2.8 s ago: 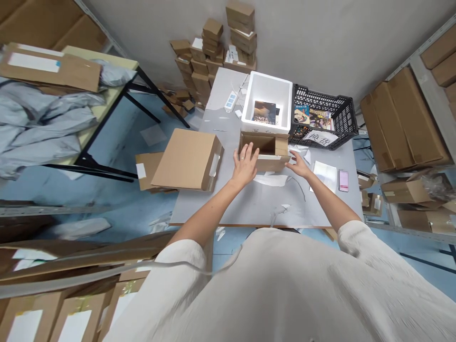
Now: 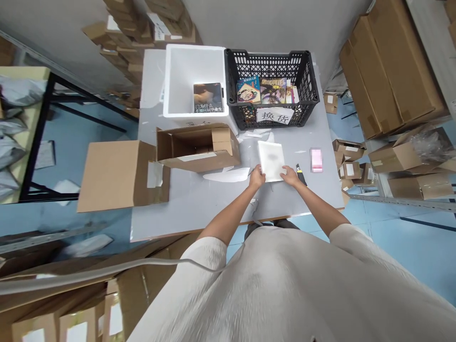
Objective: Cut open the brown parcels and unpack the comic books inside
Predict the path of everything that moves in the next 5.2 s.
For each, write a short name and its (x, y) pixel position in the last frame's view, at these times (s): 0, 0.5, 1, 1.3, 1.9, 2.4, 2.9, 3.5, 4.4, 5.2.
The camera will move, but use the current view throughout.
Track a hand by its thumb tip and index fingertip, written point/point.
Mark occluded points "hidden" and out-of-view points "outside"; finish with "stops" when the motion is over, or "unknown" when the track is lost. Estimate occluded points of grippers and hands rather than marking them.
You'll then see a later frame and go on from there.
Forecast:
white book with blue and yellow cover art: (271, 161) (279, 164) stops
translucent white wrapping sleeve: (271, 161) (278, 164) (277, 162) (270, 157) (261, 171) (258, 173) (258, 172) (260, 172) (257, 176) (260, 173)
left hand: (265, 175)/(263, 164) (270, 178)/(272, 171) (273, 165)/(275, 167) (270, 169)/(269, 169) (250, 184)/(254, 180) (245, 184)/(251, 181) (248, 183)/(254, 184) (252, 178)/(256, 179) (249, 184)/(255, 178) (261, 183)/(262, 171)
right hand: (281, 174)/(280, 168) (288, 177)/(286, 173) (281, 172)/(276, 172) (275, 177)/(271, 178) (273, 181)/(276, 175) (270, 181)/(275, 175) (277, 175)/(277, 175) (294, 172)/(290, 174) (289, 181)/(289, 173) (287, 173)/(290, 165)

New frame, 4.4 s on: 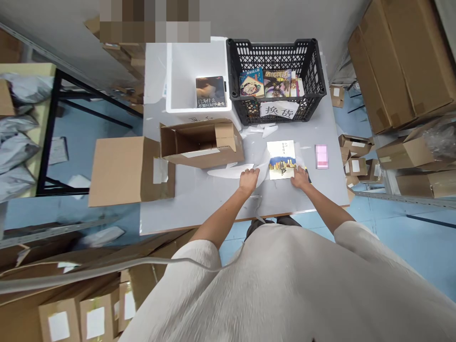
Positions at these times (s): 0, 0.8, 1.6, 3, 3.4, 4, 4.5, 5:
translucent white wrapping sleeve: (260, 172) (264, 170) (258, 168) (227, 152) (194, 127) (206, 141) (202, 138) (194, 138)
left hand: (253, 181)/(258, 174) (265, 179)/(266, 167) (252, 168)/(257, 165) (215, 153)/(210, 156) (185, 143)/(183, 139) (190, 149)/(198, 136) (196, 143)/(203, 140) (237, 151)/(245, 146)
right hand: (292, 177)/(292, 169) (290, 170)/(294, 161) (298, 164)/(297, 164) (221, 146)/(220, 147) (189, 130)/(193, 126) (212, 138)/(209, 140) (219, 140)/(213, 138) (256, 142)/(249, 140)

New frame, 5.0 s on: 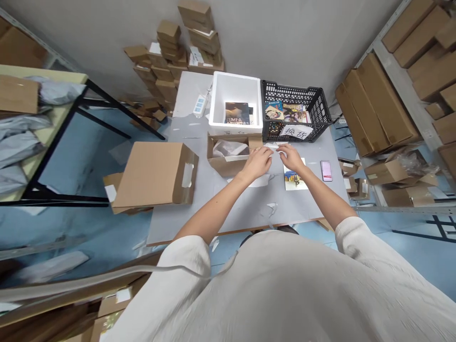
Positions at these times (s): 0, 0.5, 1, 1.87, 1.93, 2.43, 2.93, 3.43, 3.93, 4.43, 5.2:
white book with blue and yellow cover art: (295, 175) (296, 172) (291, 172) (295, 167) (296, 165) (298, 159) (293, 158) (294, 164) (301, 161) (297, 165) (291, 156)
left hand: (269, 158)/(274, 155) (285, 178)/(288, 175) (287, 188)/(285, 184) (288, 179)/(289, 174) (289, 177)/(290, 172) (284, 174)/(284, 168) (296, 159)/(294, 162) (286, 159)/(285, 163) (295, 164)/(293, 164) (290, 162)/(289, 166) (281, 151)/(278, 156)
right hand: (280, 154)/(274, 152) (303, 175)/(298, 173) (301, 185)/(297, 182) (301, 178)/(301, 175) (302, 176)/(301, 174) (306, 164)/(307, 164) (296, 172)/(291, 168) (305, 167)/(304, 163) (303, 163)/(303, 162) (295, 172)/(290, 170) (304, 174)/(302, 173)

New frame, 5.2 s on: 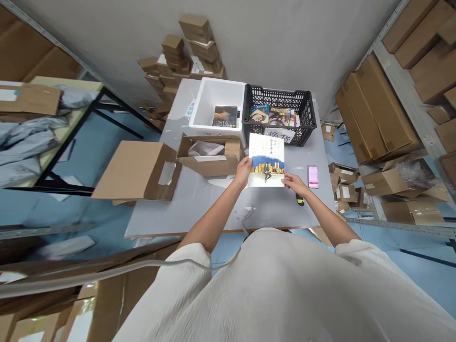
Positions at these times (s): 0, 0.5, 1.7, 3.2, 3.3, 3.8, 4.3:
open brown cardboard box: (210, 156) (210, 156) (210, 156) (212, 159) (212, 158) (220, 156) (261, 157)
white book with blue and yellow cover art: (266, 161) (258, 145) (218, 115) (224, 116) stops
translucent white wrapping sleeve: (205, 148) (205, 148) (205, 148) (205, 148) (205, 148) (214, 149) (254, 150)
left hand: (254, 155)/(254, 160) (249, 166)/(246, 163) (200, 138)/(199, 129) (201, 166)/(185, 150) (201, 166)/(187, 151) (208, 163)/(200, 148) (245, 163)/(239, 144)
right hand: (280, 181)/(281, 179) (274, 166)/(273, 163) unknown

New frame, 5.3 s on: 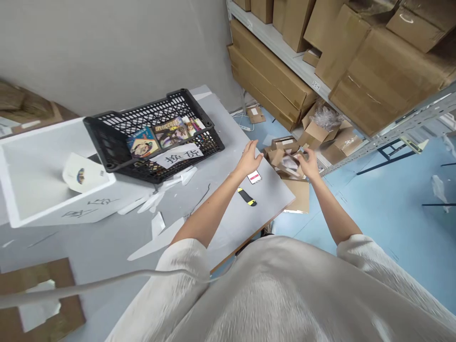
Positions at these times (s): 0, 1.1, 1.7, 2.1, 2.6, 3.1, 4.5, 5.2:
sealed brown parcel with white labels: (37, 302) (37, 302) (37, 302) (35, 300) (56, 283) (65, 282) (195, 198) (198, 201)
left hand: (262, 155)/(259, 140) (204, 194)/(200, 182) (94, 282)/(95, 265) outside outside outside (182, 242)/(170, 231) (194, 240)/(192, 236)
right hand: (297, 154)/(301, 148) (234, 178)/(232, 176) (143, 241)/(142, 239) (66, 313)/(62, 311) outside outside/(37, 337) (204, 221)/(207, 224) (191, 191)/(188, 182)

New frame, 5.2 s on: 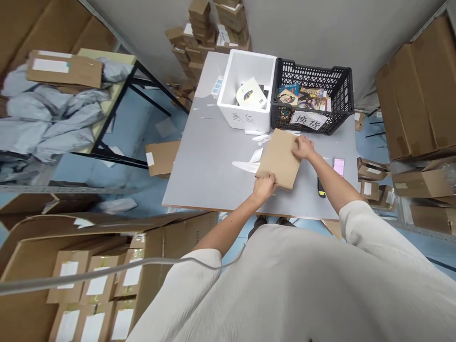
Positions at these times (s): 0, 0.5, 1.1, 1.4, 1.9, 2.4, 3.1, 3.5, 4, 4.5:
sealed brown parcel with white labels: (279, 159) (279, 160) (283, 164) (283, 164) (285, 155) (285, 159) (285, 165) (284, 179) (284, 177) (284, 173)
left hand: (276, 184)/(274, 180) (265, 174)/(264, 171) (265, 159)/(262, 147) (268, 155)/(260, 143) (263, 147)/(257, 146) (268, 162)/(260, 146) (268, 169)/(259, 146) (260, 166)/(257, 161) (258, 166)/(261, 167) (261, 181)/(256, 168)
right hand: (292, 150)/(293, 143) (304, 162)/(307, 156) (304, 165)/(309, 154) (302, 157)/(312, 148) (313, 153)/(319, 151) (304, 165)/(315, 153) (304, 171)/(316, 154) (316, 169)/(313, 169) (316, 172)/(313, 174) (307, 184)/(311, 177)

